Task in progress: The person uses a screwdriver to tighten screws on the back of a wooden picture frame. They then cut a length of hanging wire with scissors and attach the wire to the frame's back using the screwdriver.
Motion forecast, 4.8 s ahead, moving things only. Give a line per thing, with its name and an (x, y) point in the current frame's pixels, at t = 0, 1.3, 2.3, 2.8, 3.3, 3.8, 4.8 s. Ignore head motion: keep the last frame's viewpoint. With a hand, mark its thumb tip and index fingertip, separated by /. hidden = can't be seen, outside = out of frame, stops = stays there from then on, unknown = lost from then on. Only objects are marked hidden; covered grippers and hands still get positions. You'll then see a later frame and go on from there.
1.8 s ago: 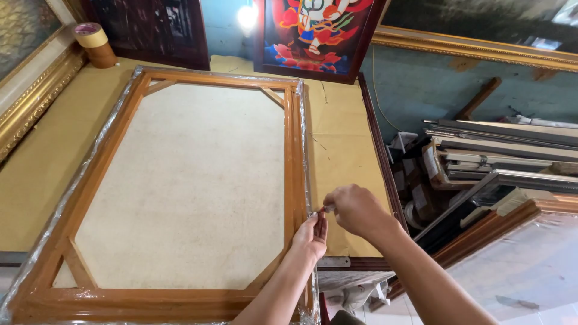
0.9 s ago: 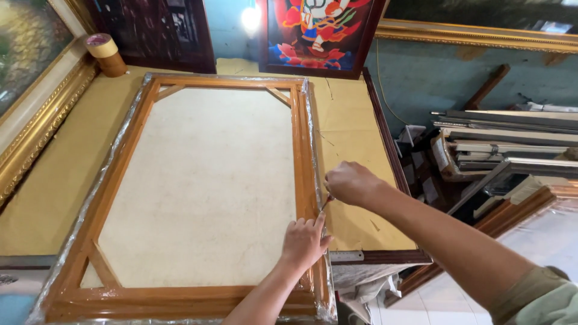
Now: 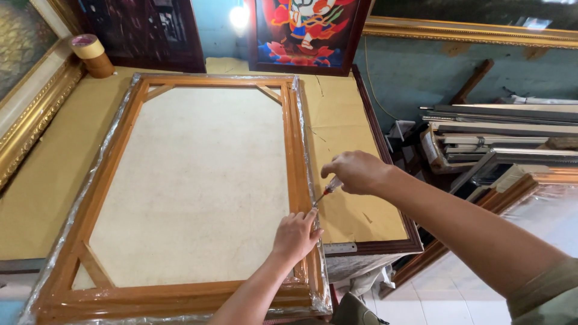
screwdriver with red and clear handle: (327, 190) (350, 149) (352, 187) (332, 206) (336, 207) (343, 203) (334, 205)
left hand: (320, 232)/(316, 214) (325, 230)/(317, 206) (334, 201)/(336, 205) (307, 190)/(312, 188) (307, 185)/(313, 188) (315, 205)/(320, 204) (326, 209)/(321, 205)
right hand: (345, 187)/(328, 178) (355, 174)/(354, 169) (334, 206)/(336, 203) (342, 224)/(338, 204) (351, 216)/(342, 210) (364, 216)/(355, 202) (350, 208)/(341, 203)

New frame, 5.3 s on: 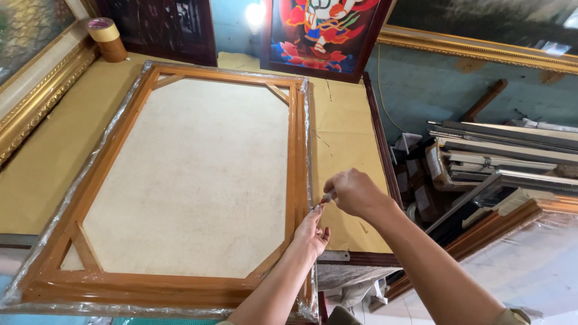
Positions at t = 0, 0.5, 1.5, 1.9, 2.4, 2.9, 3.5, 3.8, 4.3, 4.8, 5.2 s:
left hand: (321, 209)/(319, 208) (314, 236)/(316, 219) stops
right hand: (336, 195)/(327, 197) (333, 191)/(334, 176) (318, 176)/(336, 190) (339, 188)/(330, 192) (349, 188)/(331, 186) (339, 201)/(338, 182) (330, 195)/(338, 178) (332, 182)/(332, 188) (330, 195)/(324, 201) (340, 190)/(328, 197) (316, 191)/(338, 200)

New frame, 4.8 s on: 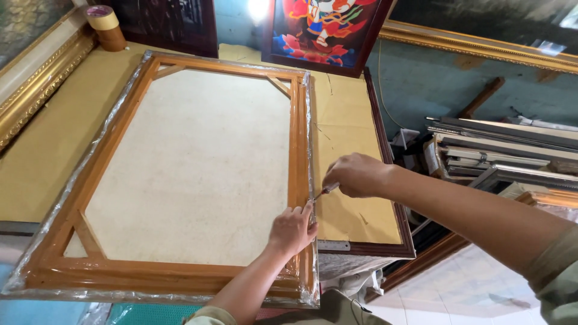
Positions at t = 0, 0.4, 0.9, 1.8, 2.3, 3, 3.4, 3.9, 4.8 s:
right hand: (340, 182)/(328, 189) (317, 183)/(338, 192) (324, 178)/(339, 184) (342, 184)/(322, 184) (311, 190)/(335, 183) (330, 197)/(322, 165) (324, 179)/(330, 187) (340, 191)/(329, 194) (332, 185)/(321, 163)

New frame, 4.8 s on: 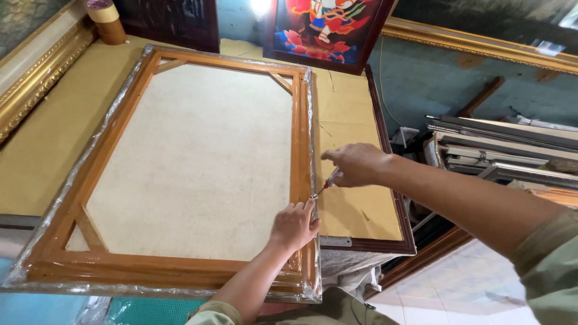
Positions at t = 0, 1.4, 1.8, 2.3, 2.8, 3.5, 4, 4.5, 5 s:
right hand: (336, 181)/(324, 160) (335, 172)/(346, 183) (332, 178)/(331, 181) (343, 180)/(329, 184) (340, 184)/(327, 188) (337, 175)/(340, 180) (326, 181)/(327, 187) stops

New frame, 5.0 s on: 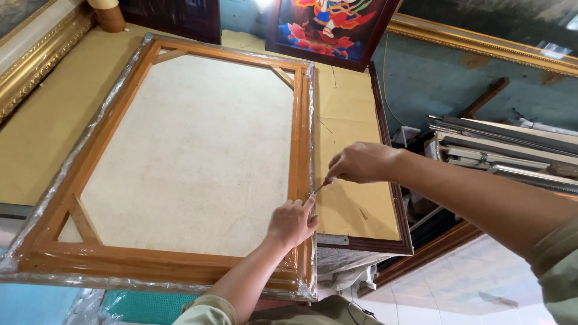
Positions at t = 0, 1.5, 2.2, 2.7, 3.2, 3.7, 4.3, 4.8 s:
right hand: (339, 175)/(329, 182) (341, 190)/(322, 165) (352, 177)/(331, 183) (339, 171)/(322, 172) (327, 177)/(328, 158) (326, 167)/(341, 171) (333, 176)/(325, 155) (321, 177)/(329, 158)

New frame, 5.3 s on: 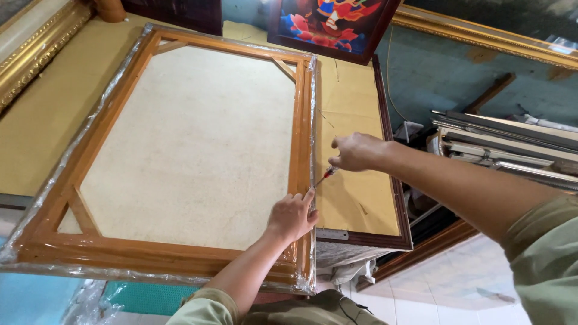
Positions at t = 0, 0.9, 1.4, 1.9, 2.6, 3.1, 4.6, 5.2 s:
right hand: (329, 162)/(334, 151) (325, 167)/(329, 170) (339, 176)/(327, 178) (338, 166)/(329, 173) (331, 170)/(327, 173) (336, 176)/(324, 178) (339, 172)/(323, 159) (339, 170)/(325, 170)

